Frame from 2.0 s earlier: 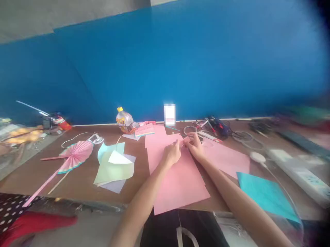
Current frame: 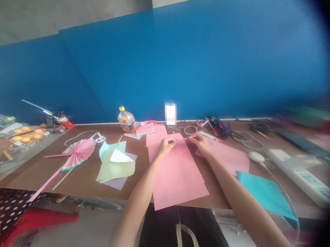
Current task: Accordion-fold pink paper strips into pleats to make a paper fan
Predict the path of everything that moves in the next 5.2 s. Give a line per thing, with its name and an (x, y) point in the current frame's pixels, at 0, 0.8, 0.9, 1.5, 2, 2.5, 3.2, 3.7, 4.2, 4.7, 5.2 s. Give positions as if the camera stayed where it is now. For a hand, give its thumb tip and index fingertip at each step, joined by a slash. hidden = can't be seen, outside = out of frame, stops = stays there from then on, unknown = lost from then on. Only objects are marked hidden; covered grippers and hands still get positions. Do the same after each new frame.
left hand: (178, 142)/(178, 144) (183, 145)/(182, 147) (183, 145)/(182, 148) (182, 145)/(181, 147) (182, 147)/(182, 147) (183, 146)/(184, 148) (185, 146)/(186, 152) (184, 144)/(185, 152) (184, 145)/(186, 153) (186, 146)/(187, 150) (185, 145)/(188, 148)

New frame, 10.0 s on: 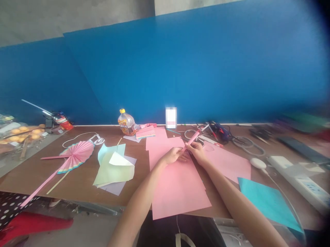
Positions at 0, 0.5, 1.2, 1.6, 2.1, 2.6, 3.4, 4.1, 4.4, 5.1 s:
pleated pink paper strip: (191, 141) (192, 141) (185, 152) (184, 154) (185, 150) (186, 144) (184, 151) (187, 144) (187, 145) (183, 144)
left hand: (185, 150)/(189, 153) (187, 152)/(187, 157) (186, 151)/(186, 156) (186, 152)/(187, 156) (185, 150)/(186, 156) (184, 147)/(182, 152) (186, 150)/(182, 155) (185, 149)/(184, 149) (184, 148)/(182, 149) (180, 144)/(178, 146)
right hand: (186, 143)/(188, 149) (189, 142)/(191, 151) (190, 141)/(190, 152) (192, 141)/(187, 146) (195, 139)/(187, 143) (192, 139)/(192, 147) (186, 147)/(185, 142) (187, 147)/(187, 146) (186, 147)/(188, 145) (187, 144)/(187, 145)

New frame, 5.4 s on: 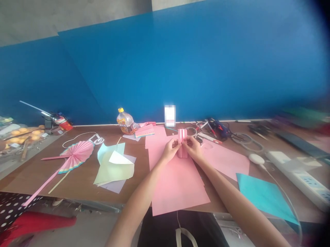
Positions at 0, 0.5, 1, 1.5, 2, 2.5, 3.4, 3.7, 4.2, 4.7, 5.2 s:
left hand: (181, 144)/(180, 143) (180, 143)/(177, 146) (175, 140)/(174, 143) (179, 142)/(177, 139) (181, 144)/(185, 141) (184, 147)/(185, 139) (184, 147)/(183, 139) (185, 148)/(184, 140) (184, 146)/(182, 142) (181, 146)/(181, 146) (179, 146)/(179, 147)
right hand: (183, 142)/(184, 140) (190, 141)/(189, 139) (186, 140)/(188, 139) (188, 141)/(187, 141) (184, 141)/(185, 144) (185, 141)/(187, 140) (186, 140)/(187, 137) (186, 143)/(188, 137) (184, 143)/(186, 136) stops

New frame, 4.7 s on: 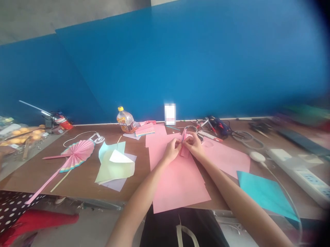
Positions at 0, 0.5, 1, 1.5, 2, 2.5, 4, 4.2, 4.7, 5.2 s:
right hand: (184, 142)/(186, 134) (183, 143)/(185, 134) (185, 143)/(187, 133) (186, 143)/(187, 133) (186, 143)/(187, 141) (186, 143)/(183, 143) (185, 144)/(186, 134) (185, 143)/(185, 133) (184, 143)/(182, 134) (183, 144)/(180, 142)

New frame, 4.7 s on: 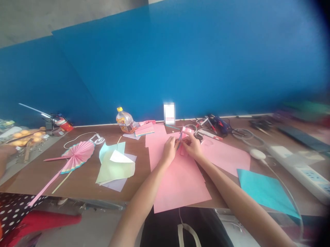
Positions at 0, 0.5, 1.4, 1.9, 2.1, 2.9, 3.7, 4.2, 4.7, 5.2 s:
pleated pink paper strip: (183, 139) (183, 138) (184, 138) (189, 137) (189, 136) (188, 135) (187, 133) (185, 133) stops
left hand: (178, 142)/(179, 142) (178, 142)/(178, 143) (180, 143)/(181, 142) (181, 147)/(181, 148) (182, 148)/(183, 147) (181, 144)/(181, 146) stops
right hand: (183, 142)/(182, 133) (183, 143)/(180, 141) (184, 143)/(180, 144) (188, 141)/(184, 141) (188, 141)/(185, 140) (186, 143)/(190, 129) (184, 142)/(186, 130) (186, 144)/(184, 133) (184, 143)/(182, 133) (184, 144)/(181, 135)

